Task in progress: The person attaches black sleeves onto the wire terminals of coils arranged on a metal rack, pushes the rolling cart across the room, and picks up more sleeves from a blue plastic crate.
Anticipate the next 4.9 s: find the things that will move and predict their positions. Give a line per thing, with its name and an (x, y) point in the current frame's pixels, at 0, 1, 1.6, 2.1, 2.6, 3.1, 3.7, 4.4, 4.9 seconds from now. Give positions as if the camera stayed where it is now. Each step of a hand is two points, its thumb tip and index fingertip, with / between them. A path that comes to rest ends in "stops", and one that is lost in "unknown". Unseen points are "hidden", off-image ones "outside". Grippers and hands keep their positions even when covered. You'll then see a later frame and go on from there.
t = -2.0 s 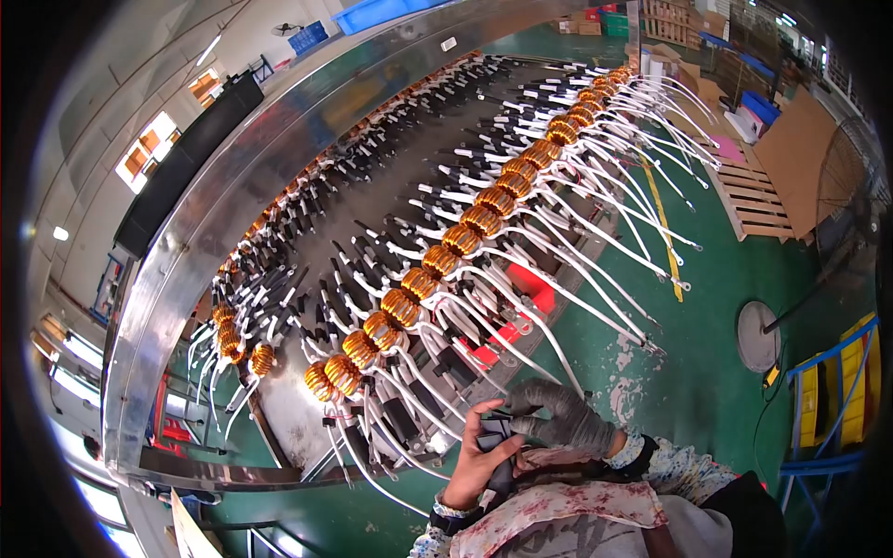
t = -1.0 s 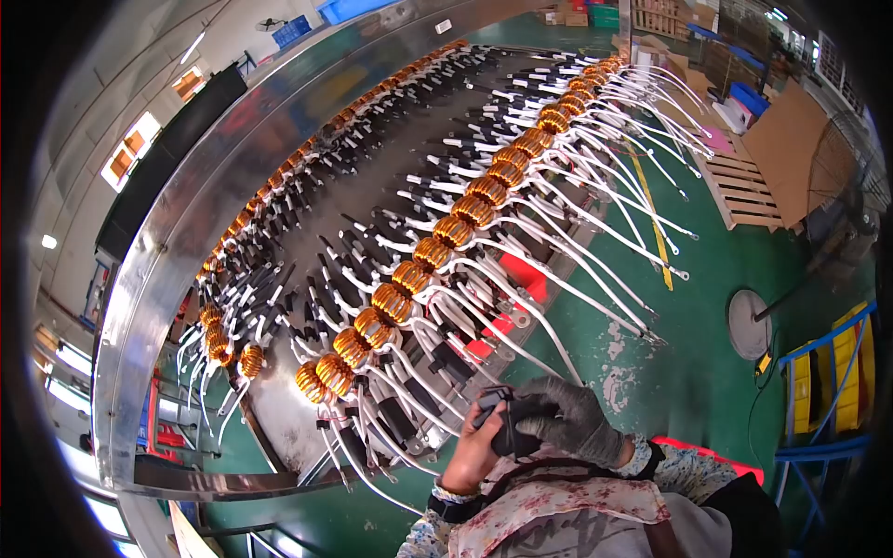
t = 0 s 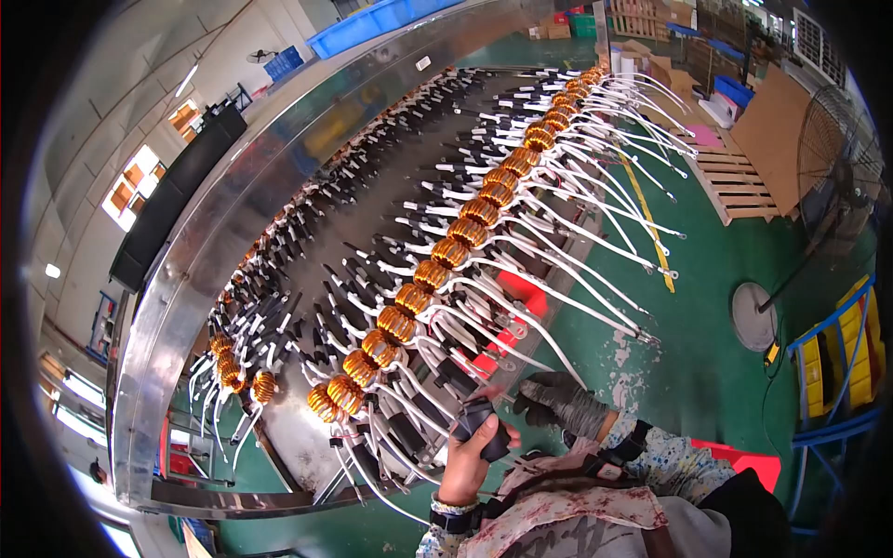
bundle of black sleeves: (483, 427) (470, 411) (465, 413) (476, 419) (512, 405) (524, 393) (541, 400) (515, 424) (515, 431)
black sleeve: (537, 413) (498, 378) (488, 361) (478, 351) (478, 351) (478, 351) hidden hidden hidden
black sleeve: hidden hidden hidden hidden hidden (609, 363) (592, 378) (516, 369) hidden
left hand: (494, 412)/(496, 392) (474, 395)/(475, 373) (470, 396)/(472, 377) (499, 414)/(496, 396) (534, 413)/(523, 383) (528, 385)/(532, 372) (538, 386)/(550, 382) (514, 417)/(519, 408) (512, 422)/(518, 412)
right hand: (525, 390)/(516, 393) (474, 367)/(473, 342) (488, 373)/(483, 360) (514, 390)/(506, 385) (541, 404)/(542, 389) (608, 344)/(608, 335) (578, 371)/(570, 355) (507, 360)/(510, 332) (482, 349)/(489, 310)

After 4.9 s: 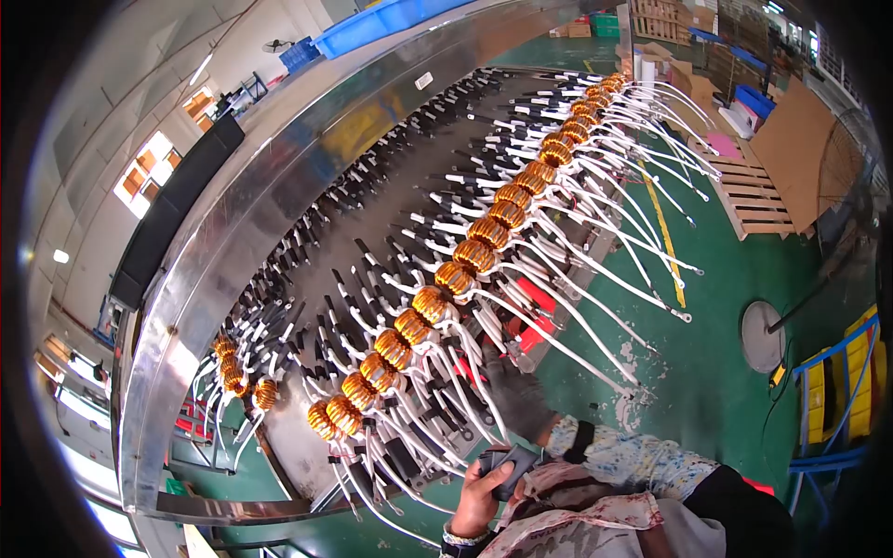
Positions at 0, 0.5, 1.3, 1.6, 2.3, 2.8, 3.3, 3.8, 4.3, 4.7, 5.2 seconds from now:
bundle of black sleeves: (507, 469) (505, 469) (513, 465) (515, 465) (523, 458) (508, 459) (497, 457) (513, 449) (525, 448) (522, 458) (522, 440)
black sleeve: hidden hidden hidden hidden hidden hidden (534, 410) (567, 399) (554, 391) (523, 353) (521, 342)
left hand: (505, 461)/(512, 449) (507, 460)/(517, 452) (517, 457)/(522, 449) (518, 457)/(520, 450) (526, 448)/(529, 440) (516, 457)/(513, 440) (514, 455)/(498, 441) (538, 441)/(531, 436) (549, 441)/(543, 435) (546, 452)/(538, 442) (547, 432)/(542, 423)
right hand: (482, 382)/(490, 344) (486, 379)/(487, 379) (488, 362)/(490, 353) (490, 342)/(482, 349) (490, 353)/(476, 368) (496, 347)/(477, 359) (521, 392)/(517, 401) (557, 369)/(546, 377) (553, 356)/(538, 367) (518, 346)/(511, 346) (521, 342)/(516, 329)

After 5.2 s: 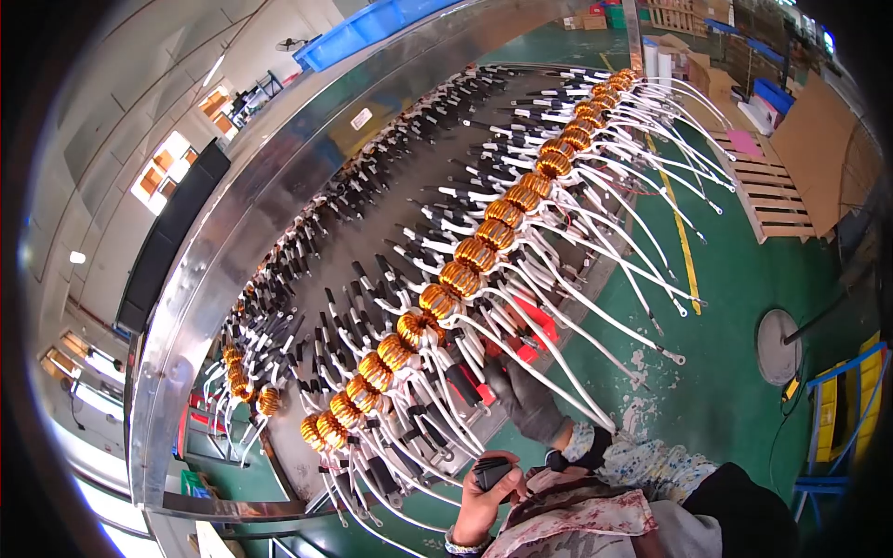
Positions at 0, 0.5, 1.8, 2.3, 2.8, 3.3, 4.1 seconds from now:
bundle of black sleeves: (490, 473) (493, 465) (564, 425) (544, 440) (539, 443) (521, 441) (556, 406)
left hand: (514, 469)/(513, 457) (497, 469)/(510, 441) (571, 411)/(577, 402) (553, 427)/(557, 421) (554, 427)/(556, 427) (523, 428)/(538, 422) (572, 390)/(572, 388)
right hand: (494, 378)/(493, 363) (503, 356)/(486, 371) (570, 388)/(555, 371) (556, 366)/(551, 359) (528, 358)/(527, 334) (535, 346)/(518, 350) (601, 347)/(593, 350)

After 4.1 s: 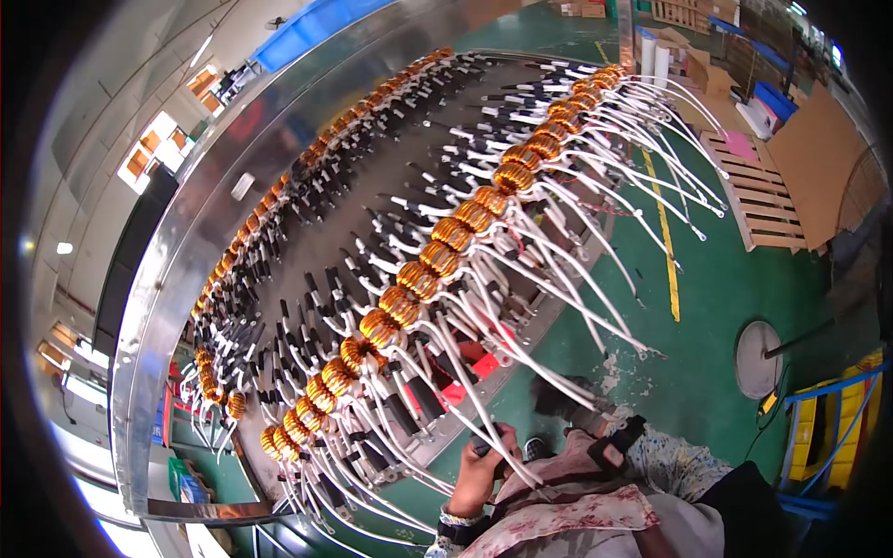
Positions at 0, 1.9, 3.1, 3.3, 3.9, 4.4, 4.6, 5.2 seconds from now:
bundle of black sleeves: (490, 446) (476, 447) (488, 430) (496, 424) (500, 427) (493, 435) stops
black sleeve: hidden hidden hidden hidden (542, 365) (504, 340) (488, 341) (502, 334)
left hand: (507, 433)/(509, 428) (499, 436)/(501, 440) (455, 411)/(490, 404) (473, 406)/(495, 399) (509, 412)/(526, 406) (501, 422)/(519, 415) stops
right hand: (551, 380)/(543, 381) (483, 334)/(478, 349) (512, 404)/(498, 401) (519, 421)/(503, 410) (539, 358)/(533, 348) (502, 343)/(511, 323) (498, 336)/(494, 329) (509, 314)/(495, 316)

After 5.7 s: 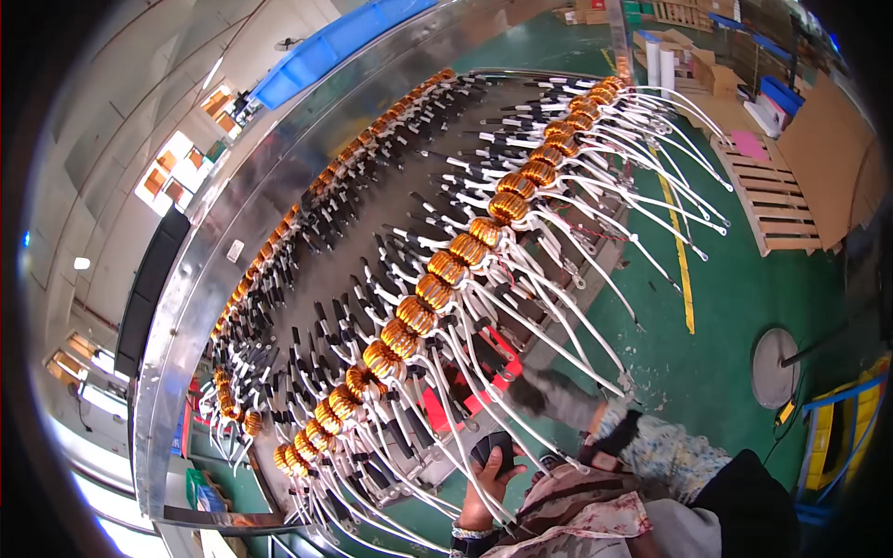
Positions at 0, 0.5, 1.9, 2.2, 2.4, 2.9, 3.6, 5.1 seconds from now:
bundle of black sleeves: (493, 451) (512, 438) (486, 448) (488, 445) (495, 444) (491, 444) (515, 444) (520, 371)
left hand: (494, 445)/(506, 438) (522, 437)/(526, 431) (502, 440)/(510, 443) (503, 437)/(509, 438) (510, 435)/(518, 441) (505, 436)/(513, 442) (524, 435)/(531, 428) (501, 345)/(523, 349)
right hand: (524, 379)/(514, 386) (535, 421)/(532, 405) (504, 332)/(509, 313) (515, 343)/(518, 315) (509, 329)/(505, 321) (514, 350)/(507, 332) (502, 315)/(492, 322) (514, 308)/(503, 323)

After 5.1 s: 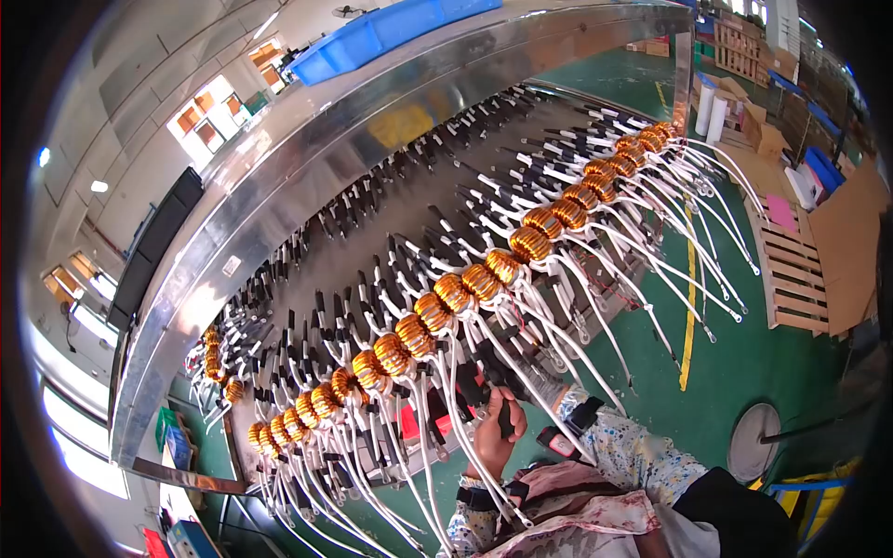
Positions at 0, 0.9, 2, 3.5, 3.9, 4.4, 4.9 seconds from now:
bundle of black sleeves: (502, 416) (504, 418) (530, 390) (526, 414) (524, 425) (541, 419) (531, 428)
left hand: (490, 386)/(511, 394) (517, 404)/(532, 408) (528, 363)/(557, 359) (516, 383)/(546, 381) (506, 400)/(534, 417) (524, 397)/(556, 401) (547, 415)/(558, 420)
right hand: (513, 351)/(497, 362) (584, 404)/(576, 395) (555, 387)/(555, 360) (546, 340)/(527, 342) (536, 419)/(528, 412) (589, 374)/(575, 371) (583, 355)/(559, 364)

